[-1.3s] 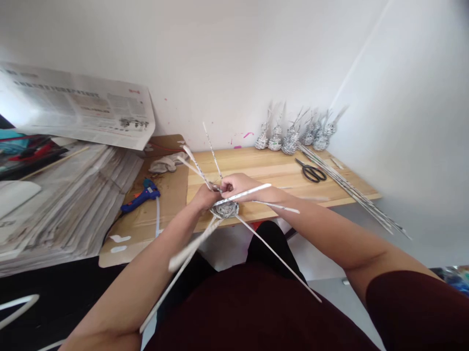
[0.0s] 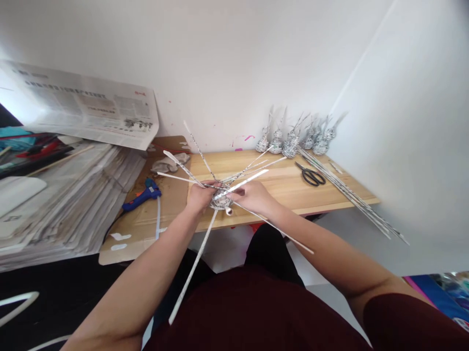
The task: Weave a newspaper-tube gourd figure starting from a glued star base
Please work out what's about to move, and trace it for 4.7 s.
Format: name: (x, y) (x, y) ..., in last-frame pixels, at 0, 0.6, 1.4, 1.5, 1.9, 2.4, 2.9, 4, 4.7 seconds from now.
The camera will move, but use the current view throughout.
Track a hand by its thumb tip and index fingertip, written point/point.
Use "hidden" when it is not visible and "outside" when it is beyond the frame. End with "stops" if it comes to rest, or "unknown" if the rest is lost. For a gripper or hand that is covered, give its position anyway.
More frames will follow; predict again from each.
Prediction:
right hand: (229, 194)/(233, 199) (233, 198)/(230, 198) (231, 195)/(225, 190) (230, 194)/(225, 191) (232, 193)/(228, 190) (234, 190)/(231, 188) (236, 183)/(242, 176) (255, 168)/(259, 166) (242, 189)/(243, 187)

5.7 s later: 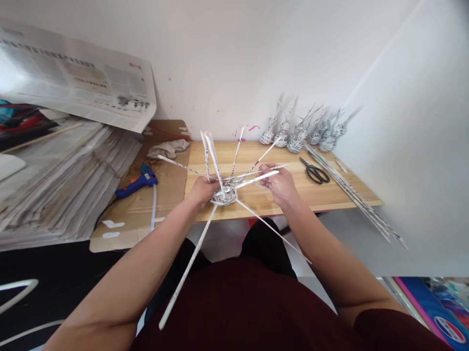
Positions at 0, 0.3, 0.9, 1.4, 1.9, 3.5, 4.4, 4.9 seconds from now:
right hand: (260, 165)/(262, 169) (248, 187)/(246, 182) (243, 188)/(237, 184) (241, 178)/(236, 177) (231, 180)/(236, 180) (234, 190)/(236, 192) (237, 191)/(238, 188) (240, 187)/(240, 188)

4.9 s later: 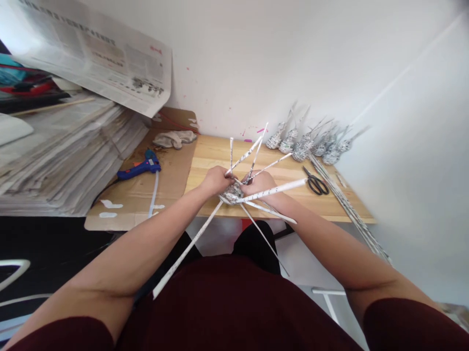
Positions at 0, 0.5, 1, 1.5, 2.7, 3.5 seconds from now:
woven newspaper-tube gourd base with long spokes: (232, 193) (231, 193) (231, 192) (240, 187) stops
left hand: (232, 182)/(236, 180) (232, 182)/(234, 180) (231, 179)/(234, 178) (231, 182)/(230, 171) (226, 191)/(228, 189) (222, 186)/(227, 188)
right hand: (242, 186)/(243, 188) (239, 183)/(242, 187) (236, 182)/(243, 187) (243, 177)/(246, 178) (234, 179)/(233, 178) (232, 179)/(231, 180)

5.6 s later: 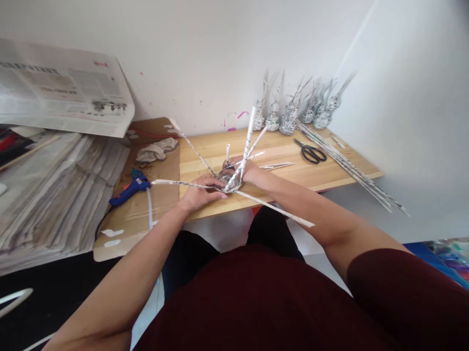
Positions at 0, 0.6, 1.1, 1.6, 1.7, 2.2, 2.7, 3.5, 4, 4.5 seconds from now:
woven newspaper-tube gourd base with long spokes: (231, 181) (227, 179) (228, 182) (227, 183) (227, 184) (224, 185) stops
left hand: (227, 194)/(224, 188) (203, 176)/(203, 169) (227, 175)/(227, 167) (227, 171)/(224, 166) (227, 172)/(224, 166) (225, 170)/(225, 167) (226, 178)/(226, 168) (221, 171)/(222, 172) stops

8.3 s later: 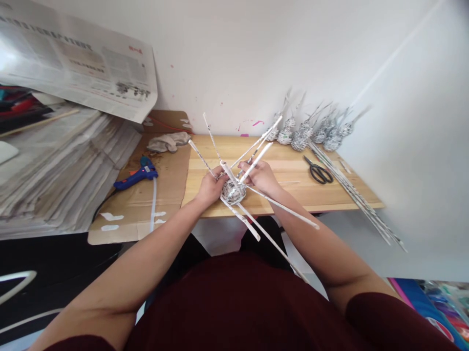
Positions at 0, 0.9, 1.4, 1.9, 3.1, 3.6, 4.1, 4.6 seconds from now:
woven newspaper-tube gourd base with long spokes: (233, 191) (234, 190) (233, 191) (231, 192) (230, 188) (234, 185) (231, 185) (234, 180)
left hand: (228, 176)/(230, 176) (229, 176)/(231, 177) (229, 175)/(231, 178) (230, 177)/(233, 176) (234, 180)/(234, 177) (208, 172)/(210, 173) (230, 201)/(226, 177) (230, 189)/(227, 184)
right hand: (238, 163)/(242, 168) (233, 172)/(234, 163) (242, 167)/(245, 157) (235, 183)/(239, 185) (235, 178)/(236, 180) (239, 175)/(241, 179) (236, 180)/(236, 180) (236, 175)/(236, 176)

